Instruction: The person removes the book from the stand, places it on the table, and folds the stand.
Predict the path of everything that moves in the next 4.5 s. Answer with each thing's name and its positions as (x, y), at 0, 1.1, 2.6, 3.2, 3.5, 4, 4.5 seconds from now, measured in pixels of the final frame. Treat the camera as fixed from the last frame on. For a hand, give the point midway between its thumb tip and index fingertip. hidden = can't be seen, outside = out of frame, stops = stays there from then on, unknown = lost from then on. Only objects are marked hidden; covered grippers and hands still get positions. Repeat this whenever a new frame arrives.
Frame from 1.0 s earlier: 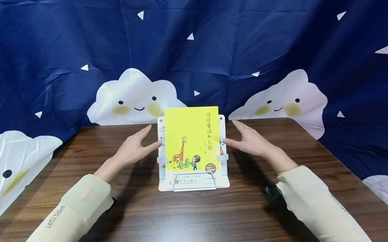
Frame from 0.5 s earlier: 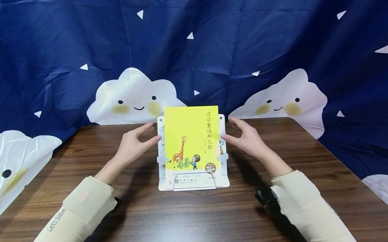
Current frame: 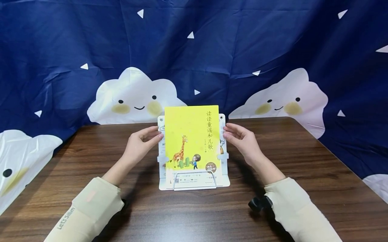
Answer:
yellow children's book: (193, 144) (193, 144) (193, 143) (192, 132) (193, 125) (197, 113) (202, 115)
left hand: (166, 131) (169, 142) (170, 143) (169, 129) (170, 122) (173, 110) (177, 108)
right hand: (230, 130) (226, 137) (222, 138) (223, 127) (224, 120) (229, 110) (235, 104)

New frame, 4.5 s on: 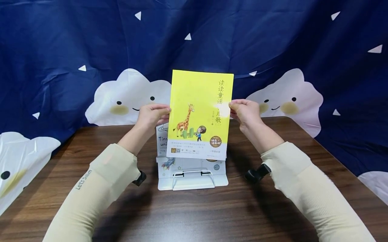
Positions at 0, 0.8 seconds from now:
yellow children's book: (199, 115) (218, 121)
left hand: (175, 108) (192, 114)
right hand: (233, 104) (248, 102)

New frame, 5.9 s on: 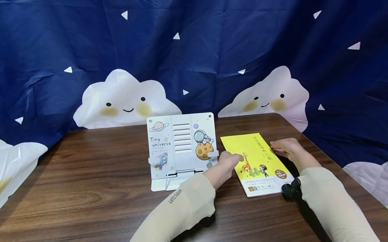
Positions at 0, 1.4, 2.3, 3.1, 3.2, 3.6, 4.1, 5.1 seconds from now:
left hand: (241, 157) (222, 141) (169, 138) (157, 143) (157, 144) (157, 145) (157, 146) (156, 149)
right hand: (274, 144) (249, 128) (224, 141) (220, 144) (220, 145) (218, 145) (218, 145) (216, 141)

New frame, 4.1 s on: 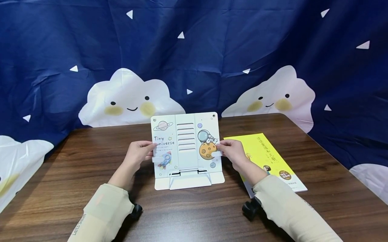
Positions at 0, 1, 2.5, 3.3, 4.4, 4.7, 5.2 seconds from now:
left hand: (161, 145) (160, 148) (162, 160) (169, 168) (181, 178) (185, 178) (193, 178)
right hand: (221, 144) (220, 141) (214, 135) (209, 132) (200, 129) (197, 129) (193, 129)

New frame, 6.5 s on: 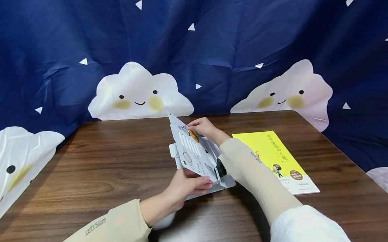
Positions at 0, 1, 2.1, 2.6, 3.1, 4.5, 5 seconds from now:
left hand: (213, 174) (221, 175) (210, 175) (188, 167) (180, 159) (187, 165) (187, 166)
right hand: (192, 127) (189, 129) (192, 126) (195, 126) (197, 125) (209, 168) (211, 168)

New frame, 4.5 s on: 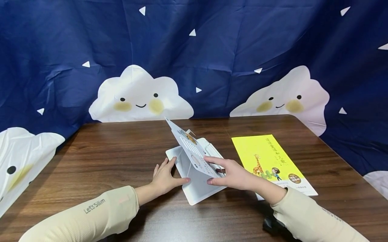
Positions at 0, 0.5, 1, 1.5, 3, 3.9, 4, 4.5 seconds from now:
white folding book stand: (196, 160) (196, 160) (198, 159) (202, 156) stops
right hand: (209, 170) (211, 170) (213, 168) (221, 163) (223, 163) stops

